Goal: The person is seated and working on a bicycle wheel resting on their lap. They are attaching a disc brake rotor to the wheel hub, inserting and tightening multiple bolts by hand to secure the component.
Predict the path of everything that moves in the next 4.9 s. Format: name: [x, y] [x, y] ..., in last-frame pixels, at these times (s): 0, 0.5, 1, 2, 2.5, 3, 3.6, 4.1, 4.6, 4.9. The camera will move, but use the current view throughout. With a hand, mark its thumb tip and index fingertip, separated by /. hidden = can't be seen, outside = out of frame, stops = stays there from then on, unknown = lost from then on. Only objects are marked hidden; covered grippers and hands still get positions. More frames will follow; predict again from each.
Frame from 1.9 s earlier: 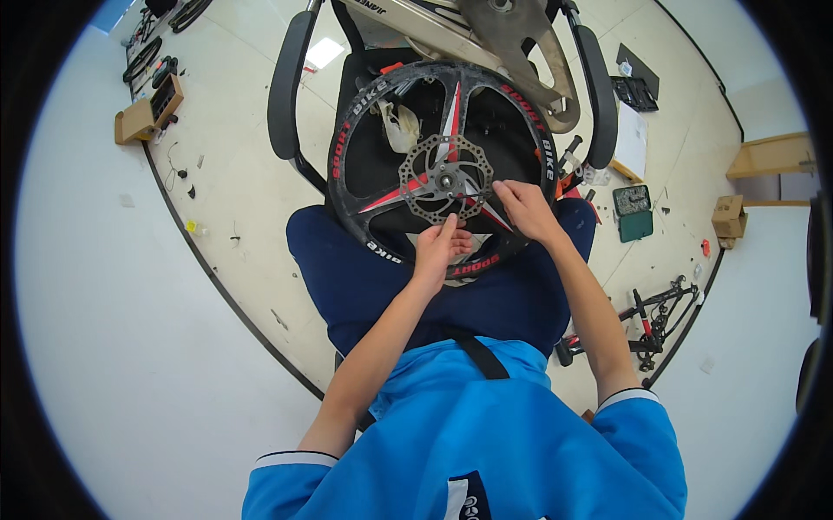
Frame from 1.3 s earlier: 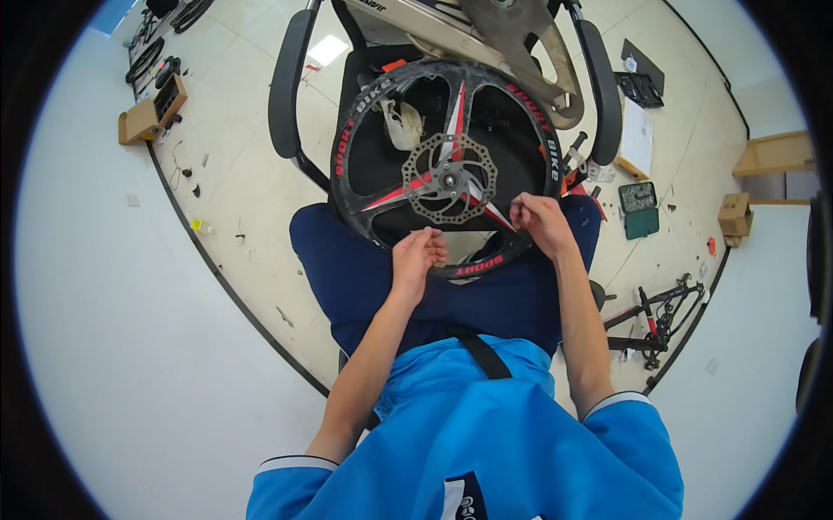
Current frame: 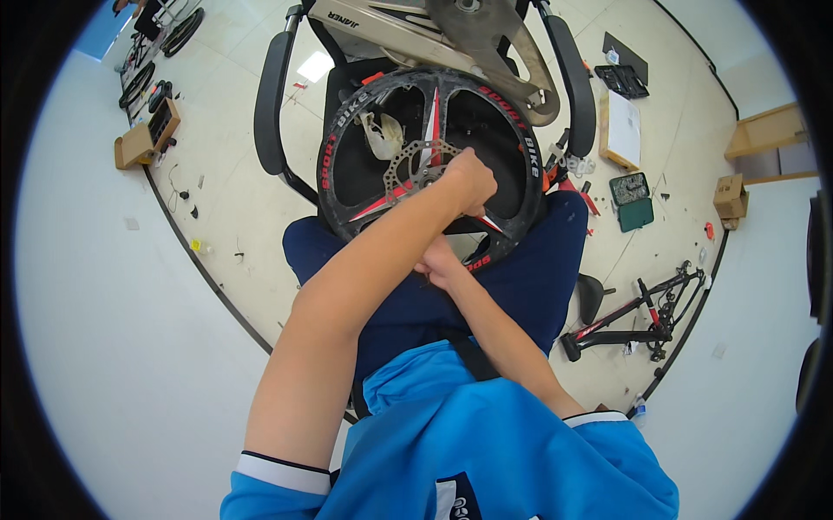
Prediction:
black three-spoke bicycle wheel with disc rotor: [431, 179] [431, 179] [430, 180] [440, 153] [428, 177] stops
thin black hex key: hidden hidden hidden hidden hidden hidden [477, 258] [453, 204] [455, 218] [451, 222]
left hand: [476, 217]/[466, 194] [462, 207]/[465, 203] [455, 213]/[463, 200] [429, 107]/[409, 139] [398, 146]/[400, 175] [425, 133]/[411, 155] [474, 270]/[472, 263] [428, 211]/[429, 202] [432, 201]/[435, 194] [430, 202]/[434, 194]
right hand: [406, 229]/[404, 230] [363, 213]/[356, 202] [391, 193]/[382, 180] [483, 160]/[503, 160] [459, 165]/[473, 165] [465, 180]/[483, 186] [484, 200]/[475, 215] [481, 204]/[475, 206] [469, 236]/[468, 235] [464, 237]/[463, 236]

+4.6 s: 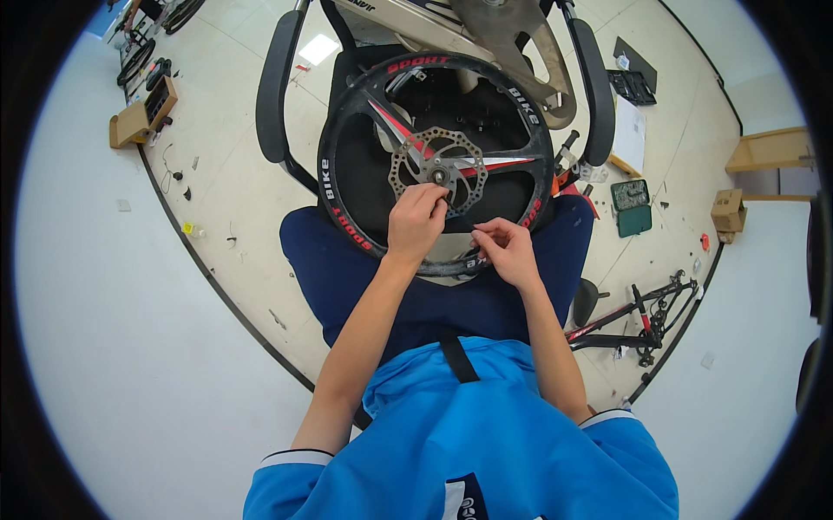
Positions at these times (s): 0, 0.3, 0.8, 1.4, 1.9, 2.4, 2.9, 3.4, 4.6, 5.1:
thin black hex key: [461, 216] [456, 220] [450, 220] [451, 218] [475, 210] [466, 209] [453, 177] hidden [452, 225] [445, 225]
left hand: [439, 198]/[443, 190] [437, 198]/[441, 191] [436, 199]/[442, 191] [438, 197]/[443, 192] [438, 201]/[441, 196] [441, 201]/[440, 197] [445, 195]/[438, 192] [438, 207]/[427, 187] [428, 235]/[428, 223] [437, 193]/[435, 187]
right hand: [474, 235]/[473, 234] [468, 236]/[467, 235] [451, 242]/[452, 244] [455, 241]/[459, 247] [542, 190]/[545, 201] [492, 211]/[489, 216] [459, 154]/[457, 152] [390, 194]/[390, 188] [482, 215]/[474, 217] [450, 251]/[453, 250]

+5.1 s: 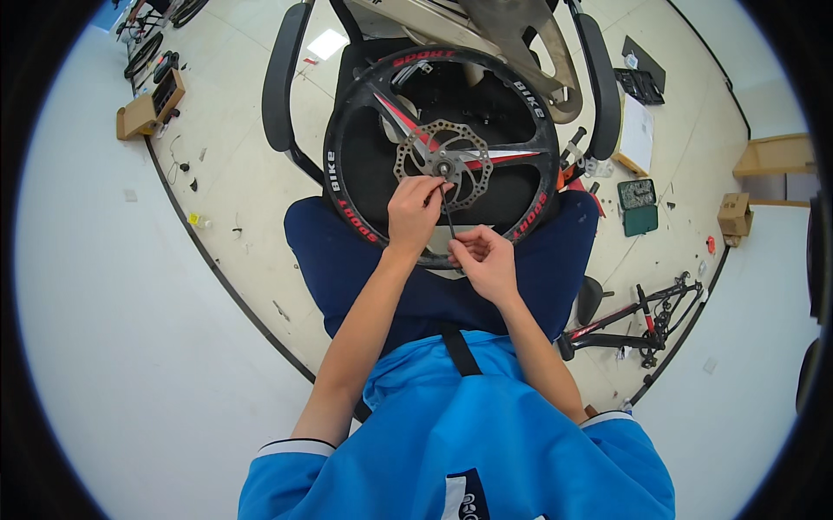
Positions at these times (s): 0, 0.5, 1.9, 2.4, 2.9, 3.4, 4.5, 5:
left hand: [441, 185]/[439, 179] [446, 187]/[443, 181] [413, 200]/[411, 180] [417, 177]/[410, 173] [439, 205]/[430, 195] [441, 194]/[435, 191] [440, 195]/[437, 195] [445, 184]/[439, 193]
right hand: [453, 243]/[457, 242] [456, 242]/[459, 242] [391, 191]/[391, 190] [398, 228]/[399, 224] [402, 234]/[403, 228] [411, 237]/[409, 229] [418, 249]/[420, 243] [444, 248]/[439, 242]

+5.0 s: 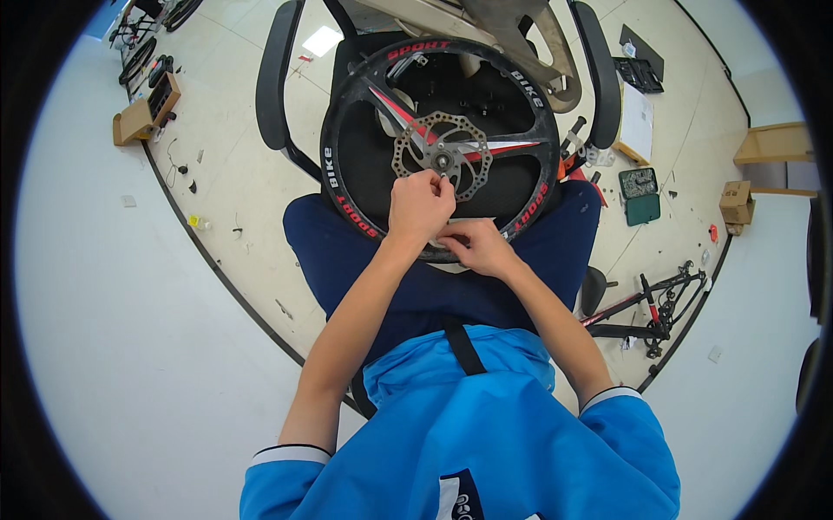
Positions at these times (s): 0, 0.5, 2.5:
left hand: [445, 176]/[439, 186] [446, 175]/[451, 182] [450, 209]/[460, 219]
right hand: [445, 241]/[440, 235] [499, 177]/[493, 177] [441, 198]/[435, 190]

